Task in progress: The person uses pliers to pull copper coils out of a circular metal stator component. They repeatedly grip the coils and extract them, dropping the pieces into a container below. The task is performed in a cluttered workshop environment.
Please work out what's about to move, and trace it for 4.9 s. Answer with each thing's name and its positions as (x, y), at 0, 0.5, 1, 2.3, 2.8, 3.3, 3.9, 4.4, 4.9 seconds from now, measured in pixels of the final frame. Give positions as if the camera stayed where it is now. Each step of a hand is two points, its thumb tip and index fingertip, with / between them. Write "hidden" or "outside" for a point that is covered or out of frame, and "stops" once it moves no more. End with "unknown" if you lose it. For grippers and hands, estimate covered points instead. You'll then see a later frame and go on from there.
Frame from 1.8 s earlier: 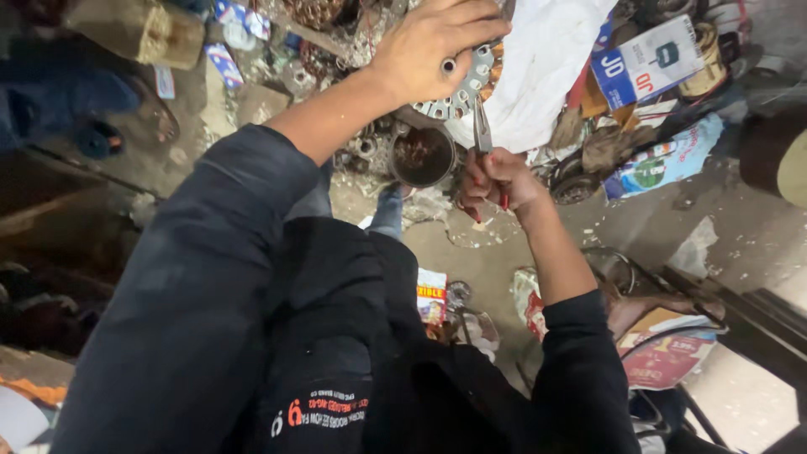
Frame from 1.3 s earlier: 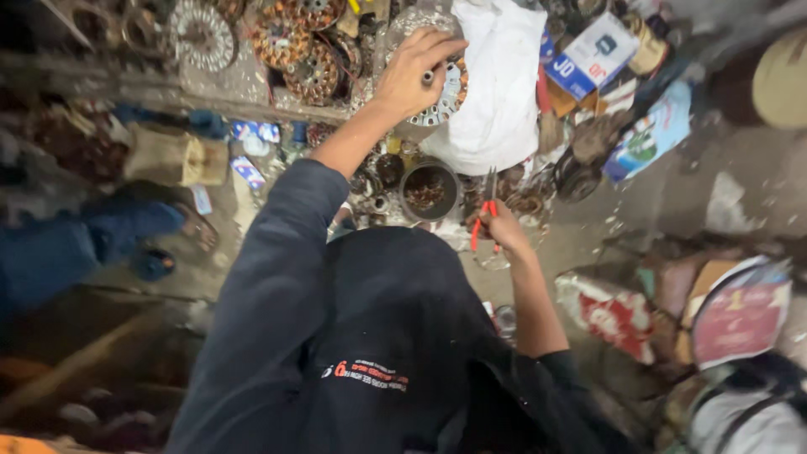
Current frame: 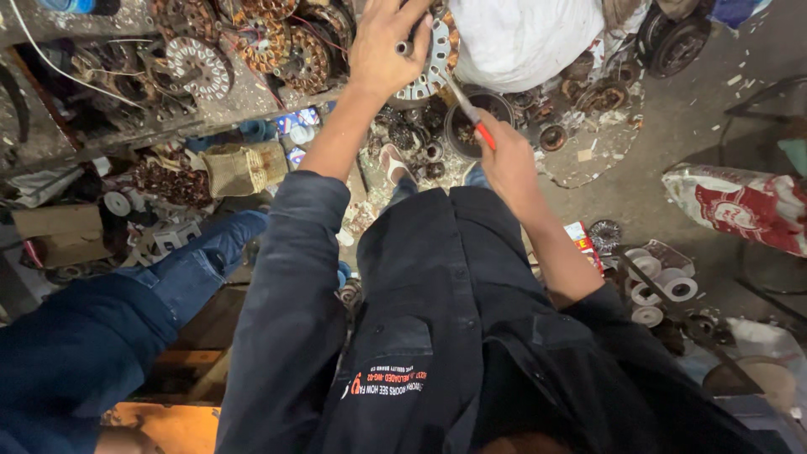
red-handled needle-nose pliers: (473, 116) (475, 120) (474, 119) (463, 119) (467, 124) (470, 127) (486, 142) (500, 155) (514, 168)
round metal stator with shaft and a few copper coils: (414, 55) (413, 57) (412, 58) (406, 56) (408, 58) (416, 74) (410, 44) stops
right hand: (477, 132)/(477, 107) (480, 134)/(477, 109) (482, 134)/(480, 113) (464, 127)/(468, 123) (461, 141)/(467, 129) (467, 121)/(469, 104) (461, 72)/(460, 58) (482, 119)/(480, 98) (494, 153)/(497, 146)

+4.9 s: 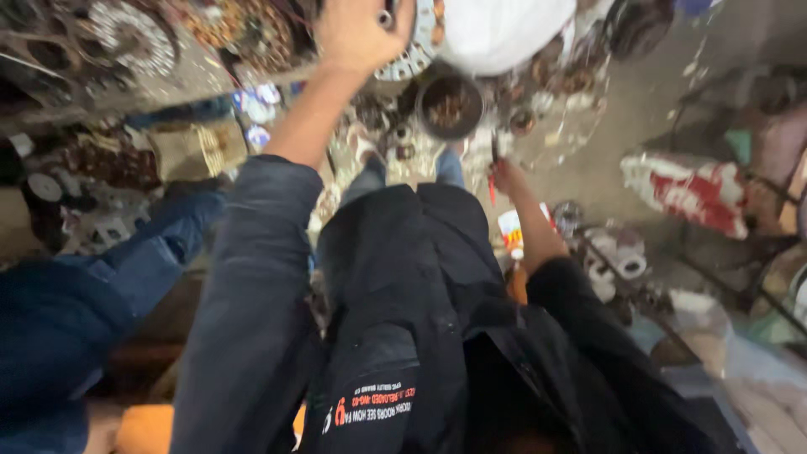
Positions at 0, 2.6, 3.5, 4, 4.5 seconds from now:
red-handled needle-nose pliers: (494, 164) (438, 139) (436, 126) (435, 128) (445, 136)
round metal stator with shaft and a few copper coils: (391, 28) (392, 57) (389, 49) (382, 58) (390, 58)
left hand: (406, 2)/outside (401, 33)/(397, 30) (394, 29)/(403, 5) (388, 44)/(403, 11) (388, 36)/(405, 11)
right hand: (474, 148)/(477, 141) (439, 150)/(427, 148) (434, 139)/(437, 137) (431, 142)/(434, 135) (441, 145)/(435, 148)

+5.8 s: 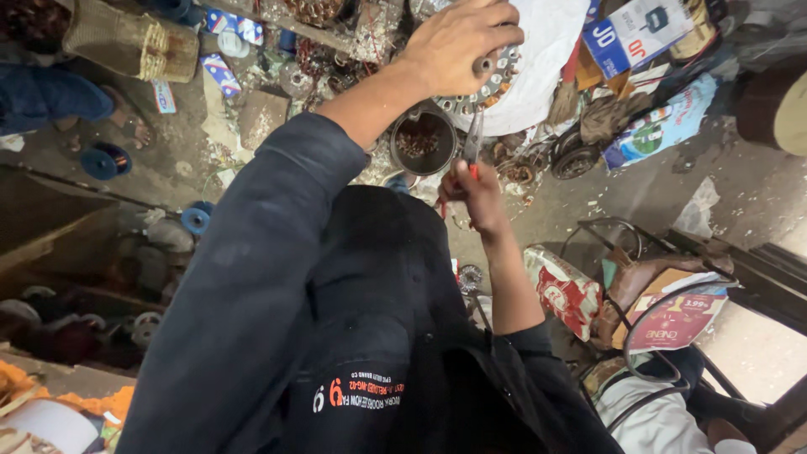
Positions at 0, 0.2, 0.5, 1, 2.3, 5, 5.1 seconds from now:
red-handled needle-nose pliers: (470, 159) (473, 156) (468, 163) (467, 151) (469, 169) (460, 150) (461, 145)
round metal stator with shaft and a few copper coils: (474, 69) (476, 67) (471, 72) (469, 71) (469, 69) (487, 72) (492, 71)
left hand: (486, 56)/(514, 39) (486, 53)/(513, 38) (484, 56)/(514, 44) (482, 57)/(511, 44) (486, 51)/(514, 42) (516, 42)/(546, 27) (514, 49)/(542, 35)
right hand: (459, 160)/(453, 179) (461, 160)/(454, 178) (459, 167)/(449, 175) (459, 155)/(457, 178) (463, 178)/(464, 167) (463, 167)/(472, 151) (462, 151)/(471, 141)

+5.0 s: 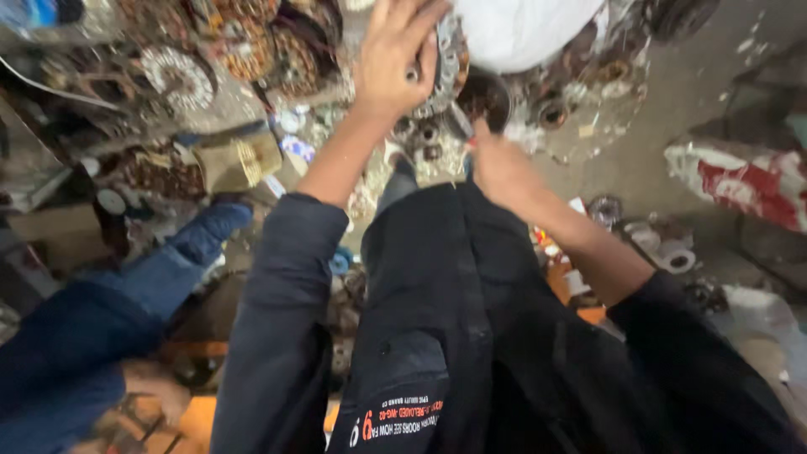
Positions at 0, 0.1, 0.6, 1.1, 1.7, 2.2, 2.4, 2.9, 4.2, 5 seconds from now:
red-handled needle-nose pliers: (468, 134) (466, 129) (467, 129) (472, 114) (472, 89) (475, 91) (475, 86) (479, 90) (481, 102) (483, 126)
round metal stator with shaft and a few copper coils: (421, 71) (427, 66) (421, 71) (412, 74) (409, 60) (413, 59) stops
left hand: (432, 24)/outside (436, 30)/outside (425, 43)/(443, 12) (418, 41)/(434, 2) (412, 35)/outside (415, 33)/outside (409, 28)/outside (414, 29)/outside (423, 11)/outside (416, 34)/outside
right hand: (480, 148)/(482, 126) (469, 134)/(474, 118) (459, 143)/(466, 133) (477, 125)/(480, 111) (483, 102)/(481, 88) (486, 82)/(481, 66) (487, 100)/(480, 81) (489, 107)/(489, 94) (502, 127)/(498, 97) (502, 163)/(494, 149)

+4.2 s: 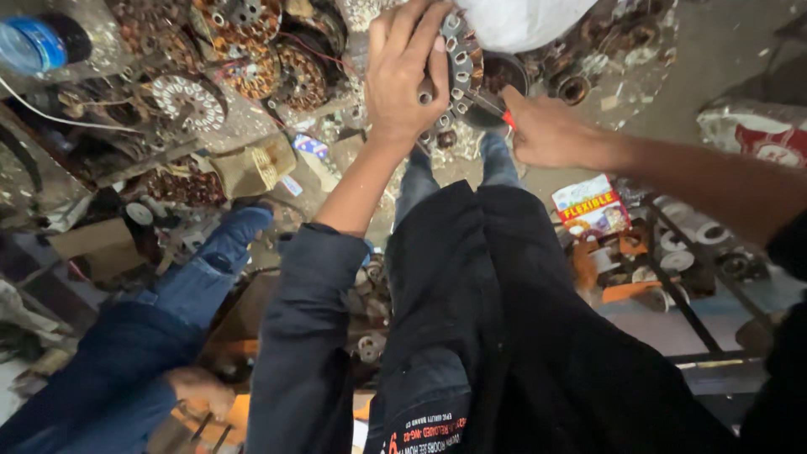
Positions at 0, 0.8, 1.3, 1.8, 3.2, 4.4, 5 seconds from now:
red-handled needle-nose pliers: (502, 113) (505, 138) (490, 197) (543, 168) (513, 180) (516, 132) (505, 177)
round metal stator with shaft and a few copper coils: (430, 78) (429, 82) (442, 83) (441, 80) (436, 86) hidden (430, 102)
left hand: (438, 41)/(446, 2) (432, 61)/(446, 18) (447, 59)/(450, 29) (448, 47)/(435, 63) (449, 53)/(446, 46) unknown
right hand: (525, 138)/(520, 107) (527, 177)/(518, 162) (511, 214)/(496, 198) (540, 168)/(539, 155) (514, 202)/(500, 179) (517, 161)/(531, 159) (504, 190)/(491, 186)

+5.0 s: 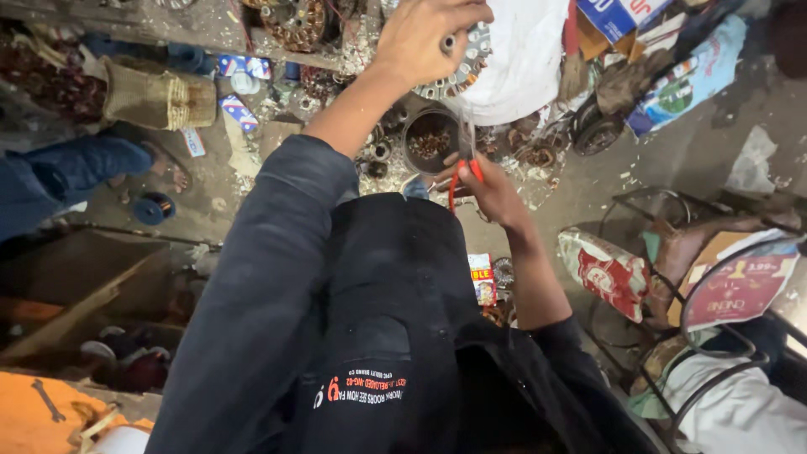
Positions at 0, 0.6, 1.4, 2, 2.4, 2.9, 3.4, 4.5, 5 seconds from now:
red-handled needle-nose pliers: (467, 159) (463, 148) (459, 145) (469, 136) (465, 142) (478, 133) (489, 135) (470, 127) (479, 161)
right hand: (463, 168)/(450, 165) (456, 161)/(441, 156) (452, 155)/(445, 154) (459, 135)/(452, 154) (466, 142)/(460, 161) (468, 136)/(477, 155) (481, 156)/(469, 151) (470, 132)/(468, 150) (470, 171)/(466, 158)

